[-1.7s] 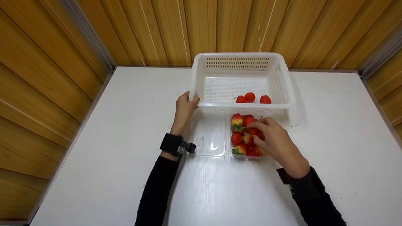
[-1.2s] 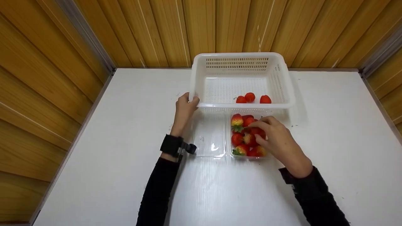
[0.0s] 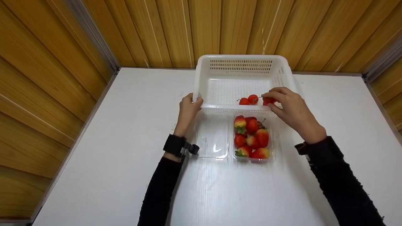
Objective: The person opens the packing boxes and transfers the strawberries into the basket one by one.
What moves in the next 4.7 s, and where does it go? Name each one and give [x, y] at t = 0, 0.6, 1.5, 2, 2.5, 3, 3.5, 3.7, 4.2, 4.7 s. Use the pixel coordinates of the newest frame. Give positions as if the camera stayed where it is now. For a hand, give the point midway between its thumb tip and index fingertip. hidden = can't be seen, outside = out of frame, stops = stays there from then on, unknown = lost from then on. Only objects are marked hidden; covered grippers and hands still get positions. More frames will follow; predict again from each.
red strawberry: [269, 100] [269, 96] [264, 102] [260, 103] [257, 104] stops
right hand: [269, 104] [270, 101] [266, 109] [264, 109] [263, 105] [263, 107] [250, 140] [245, 144] [239, 145] [242, 145]

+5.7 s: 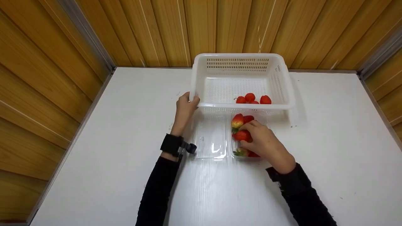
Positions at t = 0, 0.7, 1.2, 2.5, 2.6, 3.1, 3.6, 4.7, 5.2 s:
red strawberry: [242, 136] [251, 128] [265, 105] [261, 97] [261, 98] [260, 100] [260, 102] hidden [262, 103]
right hand: [244, 138] [253, 130] [265, 108] [263, 100] [263, 102] [264, 104] [263, 105] [256, 115] [248, 131]

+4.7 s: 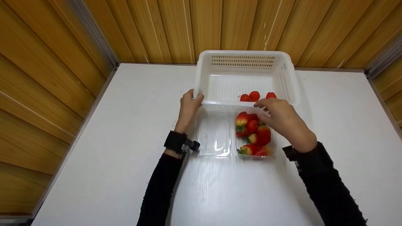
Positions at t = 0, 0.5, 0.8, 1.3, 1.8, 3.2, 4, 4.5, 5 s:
red strawberry: [252, 126] [252, 126] [251, 128] [252, 129] [252, 129] [249, 130] [251, 130] [263, 123] [277, 102]
right hand: [261, 114] [252, 130] [252, 132] [253, 134] [253, 133] [253, 133] [254, 133] [266, 126] [279, 106]

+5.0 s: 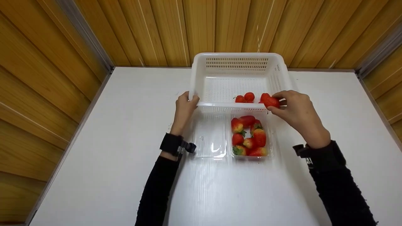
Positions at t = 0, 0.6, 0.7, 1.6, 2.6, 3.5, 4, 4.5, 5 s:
red strawberry: [271, 102] [272, 87] [270, 86] [266, 98] [266, 98] [262, 100] stops
right hand: [274, 106] [275, 90] [274, 89] [269, 101] [268, 102] [268, 103] [256, 129] [257, 139] [256, 138]

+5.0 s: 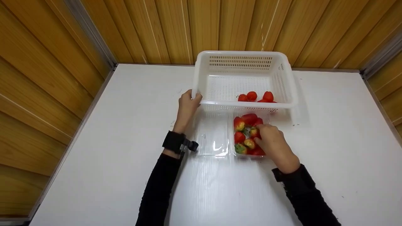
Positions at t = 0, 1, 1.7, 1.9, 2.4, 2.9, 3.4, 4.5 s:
large red and yellow strawberry: [257, 132] [256, 133] [258, 133] [259, 132] [260, 131] [266, 128] [274, 125] [276, 98]
right hand: [259, 137] [258, 136] [260, 135] [261, 135] [263, 134] [267, 131] [275, 128] [279, 101]

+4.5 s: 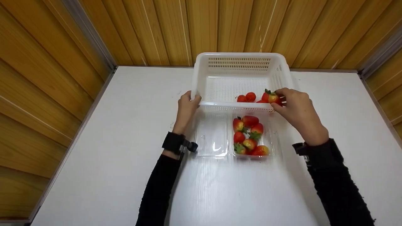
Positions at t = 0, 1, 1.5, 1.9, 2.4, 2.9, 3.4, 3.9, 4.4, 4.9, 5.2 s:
large red and yellow strawberry: [274, 99] [273, 94] [269, 93] [266, 94] [256, 101] stops
right hand: [277, 101] [276, 96] [272, 96] [269, 98] [267, 96] [268, 101] [253, 144] [252, 148] [256, 141] stops

